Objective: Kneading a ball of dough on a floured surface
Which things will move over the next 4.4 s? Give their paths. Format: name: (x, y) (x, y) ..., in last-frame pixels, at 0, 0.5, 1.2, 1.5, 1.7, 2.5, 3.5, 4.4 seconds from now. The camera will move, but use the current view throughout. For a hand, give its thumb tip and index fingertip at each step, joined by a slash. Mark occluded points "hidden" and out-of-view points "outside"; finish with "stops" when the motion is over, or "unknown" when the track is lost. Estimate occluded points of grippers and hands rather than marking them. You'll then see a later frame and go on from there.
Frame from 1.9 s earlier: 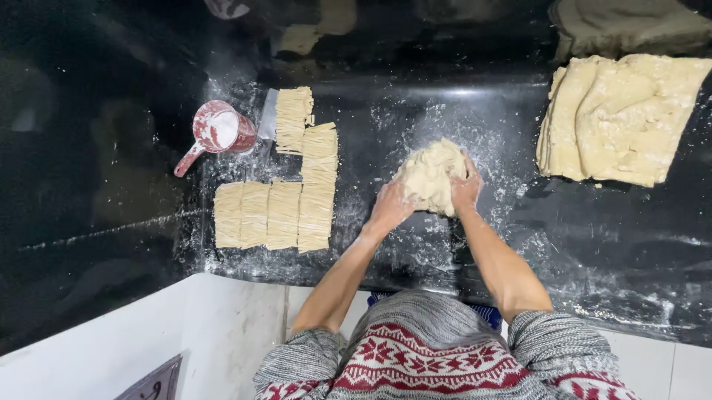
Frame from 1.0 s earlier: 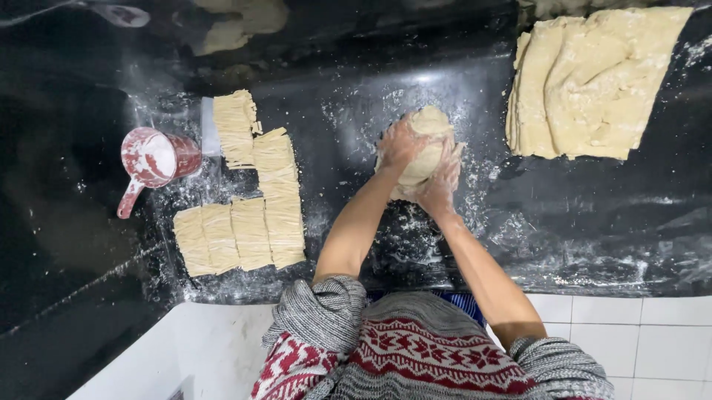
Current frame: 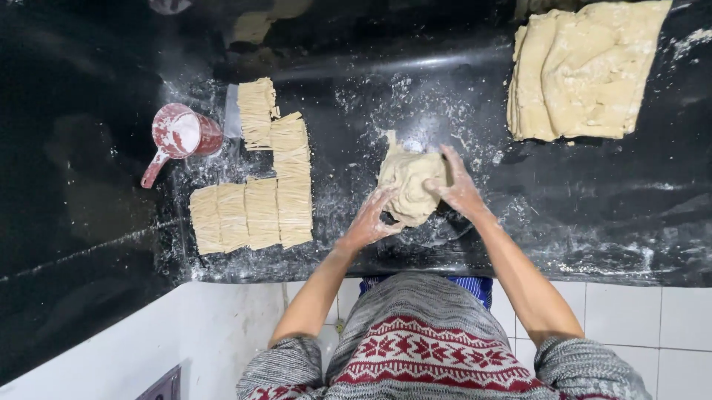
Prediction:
pale ball of dough: (412, 184) (414, 183) (418, 186) (416, 197) (415, 198) (417, 172) (402, 220) (376, 137)
left hand: (403, 230)/(397, 192) (404, 189)/(391, 157) (405, 204)/(387, 168) (403, 238)/(391, 198) (403, 238)/(393, 202) (401, 177)/(386, 148) (383, 230)/(372, 187) (363, 186)/(368, 171)
right hand: (419, 184)/(438, 144) (421, 204)/(419, 154) (428, 202)/(443, 168) (433, 229)/(433, 188) (456, 220)/(437, 193) (419, 170)/(435, 133) (421, 228)/(429, 188) (439, 183)/(435, 170)

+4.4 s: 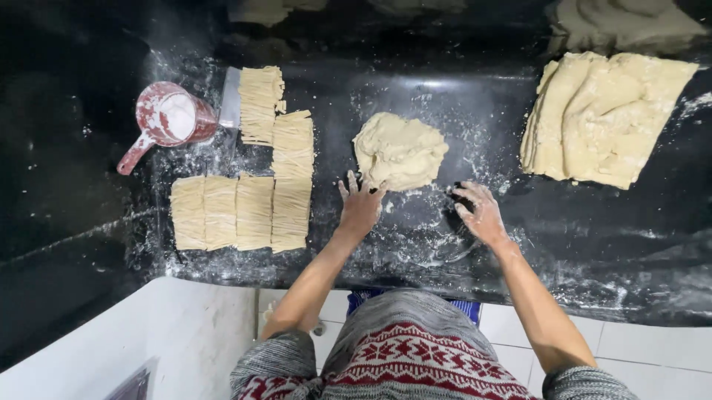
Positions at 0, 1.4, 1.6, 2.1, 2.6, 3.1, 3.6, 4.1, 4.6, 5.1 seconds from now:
pale ball of dough: (399, 152) (404, 211) (418, 214) (407, 174) (411, 197) (437, 207) (436, 166) (425, 207) (385, 189) (389, 150)
left hand: (380, 202)/(386, 186) (384, 239)/(366, 203) (409, 242)/(393, 194) (407, 158)/(373, 125) (398, 206)/(375, 182) (442, 216)/(435, 183) (447, 137)/(436, 93) (422, 216)/(407, 183) (390, 234)/(361, 198) (394, 154)/(370, 119)
right hand: (456, 205)/(454, 192) (419, 242)/(416, 229) (454, 231)/(453, 220) (411, 144)/(426, 126) (403, 202)/(407, 172) (439, 253)/(471, 215) (451, 148)/(475, 125) (414, 234)/(429, 187) (358, 179)/(355, 153) (401, 99)/(398, 99)

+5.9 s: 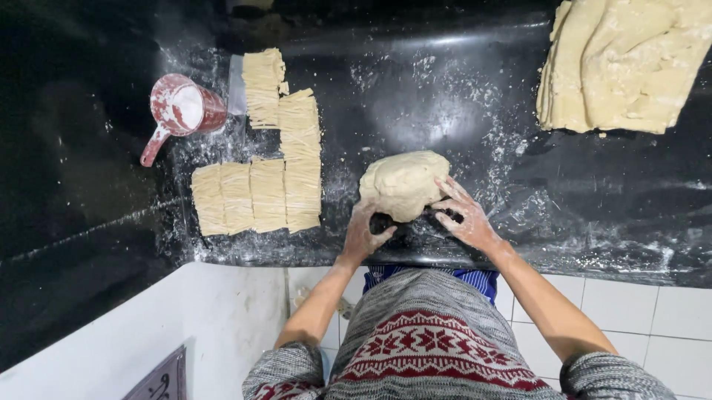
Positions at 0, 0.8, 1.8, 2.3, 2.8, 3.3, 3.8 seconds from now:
pale ball of dough: (405, 184) (423, 116) (471, 172) (487, 126) (474, 105) (470, 159) (450, 111)
left hand: (396, 226)/(378, 197) (404, 98)/(399, 55) (497, 193)/(504, 151) (504, 84)/(489, 67) (429, 78)/(427, 68) (475, 178)/(472, 132) (422, 76)/(409, 52)
right hand: (434, 217)/(431, 207) (410, 94)/(441, 60) (494, 214)/(518, 189) (476, 117)/(518, 89) (434, 84)/(461, 44) (493, 209)/(500, 190) (430, 118)/(473, 73)

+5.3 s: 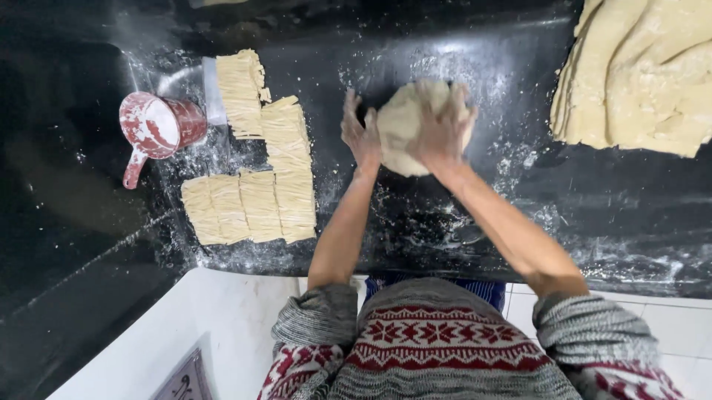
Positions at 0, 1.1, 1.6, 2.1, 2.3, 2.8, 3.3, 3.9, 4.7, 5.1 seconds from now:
pale ball of dough: (422, 128) (496, 172) (445, 187) (431, 244) (461, 225) (472, 158) (397, 138) (463, 179) (415, 143) (423, 140)
left hand: (371, 108)/(350, 91) (534, 196)/(562, 154) (423, 199)/(412, 174) (419, 235)/(421, 207) (524, 280)/(563, 291) (502, 167)/(519, 145) (360, 203)/(361, 194) (510, 178)/(501, 160) (451, 218)/(450, 183) (441, 189)/(468, 143)
right hand: (401, 142)/(417, 81) (536, 234)/(554, 217) (429, 141)/(434, 120) (413, 274)/(401, 256) (477, 270)/(466, 251) (497, 193)/(517, 175) (349, 157)/(340, 144) (501, 232)/(498, 219) (370, 187)/(367, 159) (511, 69)/(501, 54)

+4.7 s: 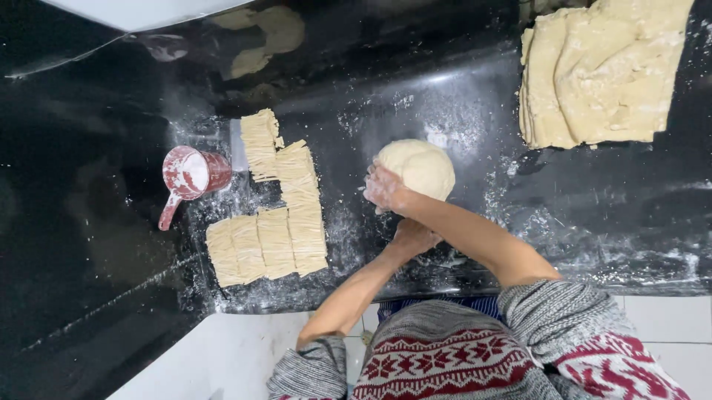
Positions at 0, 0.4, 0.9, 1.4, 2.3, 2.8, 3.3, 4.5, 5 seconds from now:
pale ball of dough: (414, 173) (416, 161) (411, 156) (411, 205) (436, 148) (388, 161) (412, 205) (392, 199) (436, 221)
left hand: (454, 232)/(448, 200) (438, 201)/(454, 159) (412, 153)/(401, 128) (402, 248)/(394, 233) (432, 127)/(421, 91) (348, 140)/(341, 122) (421, 198)/(403, 177) (375, 137)/(370, 126) (509, 203)/(482, 178)
right hand: (378, 217)/(373, 193) (471, 87)/(462, 80) (414, 153)/(445, 137) (427, 235)/(424, 212) (438, 148)/(461, 115) (345, 197)/(347, 171) (468, 247)/(463, 237) (383, 232)/(377, 200) (500, 249)/(510, 227)

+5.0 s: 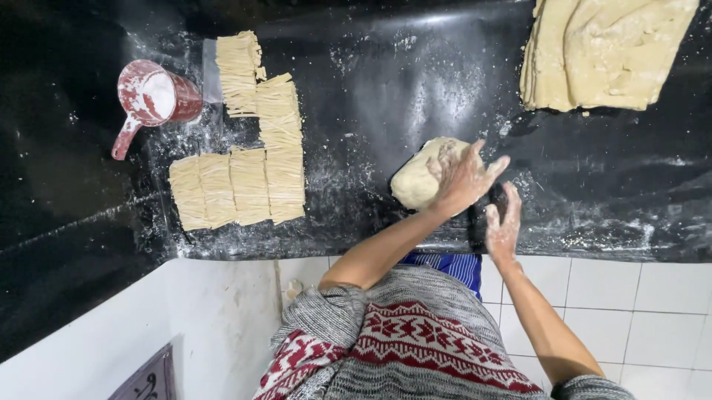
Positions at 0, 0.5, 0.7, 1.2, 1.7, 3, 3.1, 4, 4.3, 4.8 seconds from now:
pale ball of dough: (432, 174) (449, 154) (452, 154) (443, 200) (390, 178) (465, 177) (446, 194) (439, 177) (456, 153) (398, 175)
left hand: (509, 159)/(483, 134) (441, 189)/(432, 134) (448, 189)/(432, 146) (415, 205)/(413, 192) (342, 127)/(348, 121) (449, 221)/(448, 188) (415, 232)/(414, 207) (465, 207)/(484, 158) (490, 150)/(491, 122) (388, 201)/(374, 174)
right hand: (492, 206)/(503, 186) (459, 117)/(468, 107) (459, 115)/(467, 99) (438, 249)/(445, 216) (332, 204)/(327, 187) (467, 183)/(483, 151) (427, 232)/(442, 205) (480, 179)/(496, 147) (495, 186)/(507, 166) (384, 199)/(398, 162)

